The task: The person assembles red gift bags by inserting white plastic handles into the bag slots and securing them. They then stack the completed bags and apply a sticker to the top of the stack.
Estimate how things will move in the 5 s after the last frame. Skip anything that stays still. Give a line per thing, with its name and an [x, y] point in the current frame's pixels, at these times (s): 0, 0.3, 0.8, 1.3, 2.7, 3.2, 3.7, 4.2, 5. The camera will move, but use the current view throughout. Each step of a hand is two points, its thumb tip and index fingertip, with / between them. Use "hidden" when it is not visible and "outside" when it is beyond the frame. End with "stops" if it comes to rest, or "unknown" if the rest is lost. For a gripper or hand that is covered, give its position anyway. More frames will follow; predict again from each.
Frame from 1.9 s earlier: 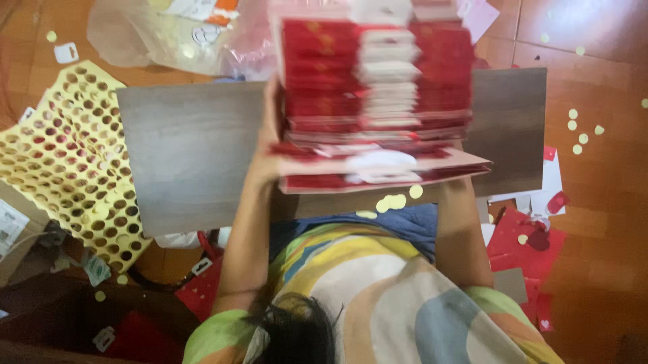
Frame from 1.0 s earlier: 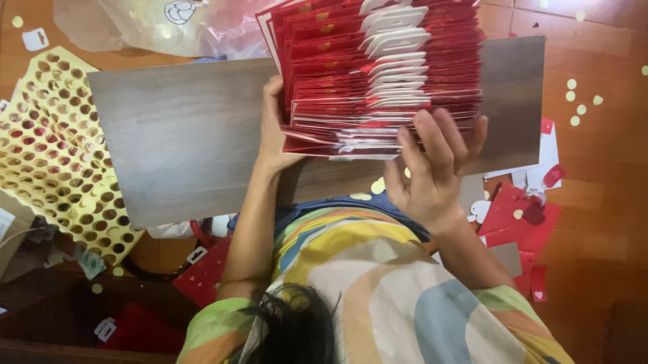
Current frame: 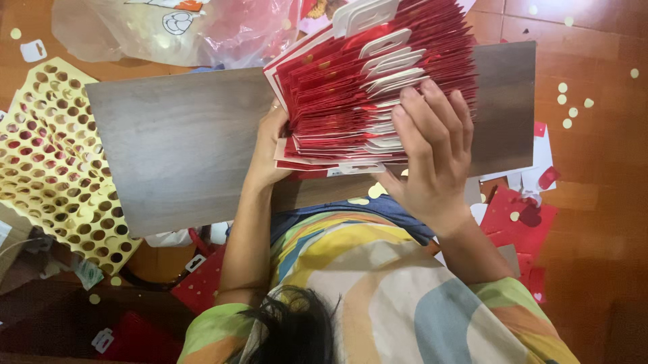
stack of red gift bags with white hang tabs: [375, 89] [374, 90] [374, 95] stops
left hand: [319, 131]/[316, 104] [317, 131]/[313, 99] [273, 152]/[287, 33] [356, 131]/[349, 38] [341, 75]/[332, 30] [345, 81]/[335, 3] [343, 82]/[338, 12] [321, 69]/[346, 45] [348, 102]/[345, 89]
right hand: [362, 156]/[395, 112] [364, 159]/[390, 135] [359, 167]/[390, 147] [357, 163]/[387, 146] [352, 173]/[393, 135] [356, 163]/[386, 127] [355, 168]/[384, 131] [356, 171]/[379, 138] [352, 172]/[378, 137]

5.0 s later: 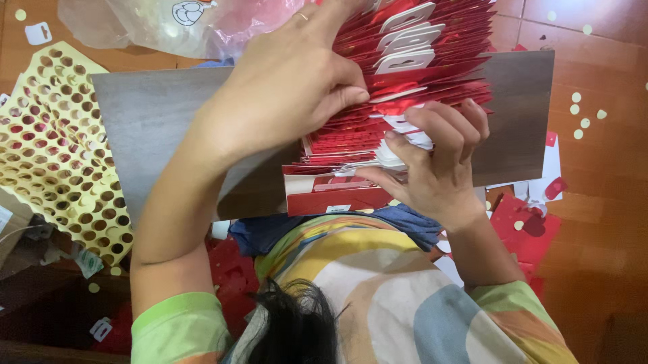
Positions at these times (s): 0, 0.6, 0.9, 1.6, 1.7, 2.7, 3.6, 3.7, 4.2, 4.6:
stack of red gift bags with white hang tabs: [388, 101] [389, 102] [391, 103] [393, 107] [394, 107] [390, 113] [389, 131] [389, 136] [391, 148] [392, 156]
left hand: [361, 102]/[359, 88] [350, 81]/[364, 63] [346, 96]/[365, 80] [341, 120]/[364, 105] [347, 120]/[356, 108] [323, 109]/[352, 91] [330, 128]/[361, 108] [325, 141]/[354, 126] [353, 154]/[365, 128] [352, 137]/[364, 116]
right hand: [360, 172]/[390, 139] [360, 175]/[388, 145] [360, 177]/[388, 144] [359, 181]/[387, 153] [359, 180]/[388, 152] [358, 189]/[386, 169] [360, 223]/[373, 165] [360, 231]/[376, 169] [356, 237]/[387, 166] [365, 246]/[384, 203]

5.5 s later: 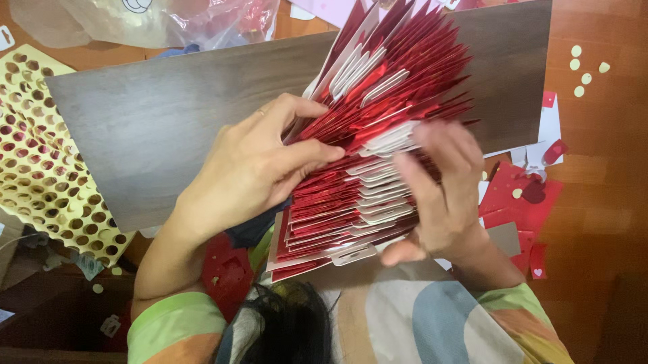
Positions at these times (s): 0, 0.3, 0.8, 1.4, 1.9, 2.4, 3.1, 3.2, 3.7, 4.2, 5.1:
stack of red gift bags with white hang tabs: [367, 150] [365, 149] [367, 151] [368, 152] [371, 159] [375, 167] [376, 170] [376, 170] [376, 167] [376, 170] [376, 173]
left hand: [312, 165]/[336, 151] [310, 180]/[335, 164] [329, 144]/[332, 119] [303, 141]/[349, 118] [343, 151]/[332, 129] [351, 162]/[375, 142] [355, 174]/[355, 144] [364, 165]/[366, 126] [330, 125]/[360, 109] [369, 149]/[357, 109] [348, 131]/[360, 109]
right hand: [383, 263]/[400, 148] [379, 245]/[404, 125] [373, 232]/[385, 160] [374, 225]/[394, 115] [370, 230]/[375, 160] [368, 226]/[373, 160] [370, 217]/[377, 162] [365, 214]/[376, 161] [369, 226]/[381, 169] [371, 238]/[385, 180] [390, 188]/[397, 164]

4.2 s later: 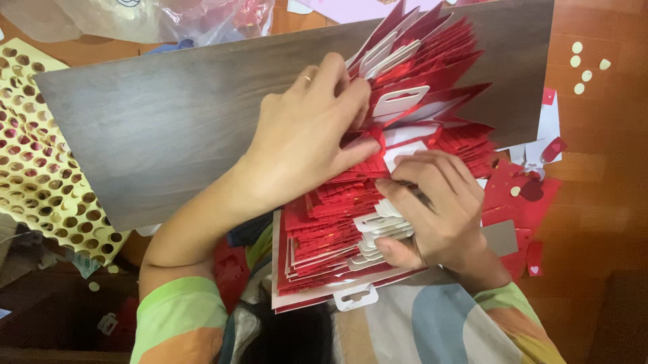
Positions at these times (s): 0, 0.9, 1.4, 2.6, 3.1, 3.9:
left hand: [369, 149]/[357, 108] [348, 131]/[361, 109] [357, 156]/[365, 121] [351, 83]/[374, 44] [348, 88]/[372, 44] [357, 119]/[372, 85]
right hand: [371, 239]/[386, 181] [391, 189]/[398, 164] [386, 190]/[397, 159] [382, 190]/[399, 163] [382, 185]/[401, 150] [393, 184]/[397, 146]

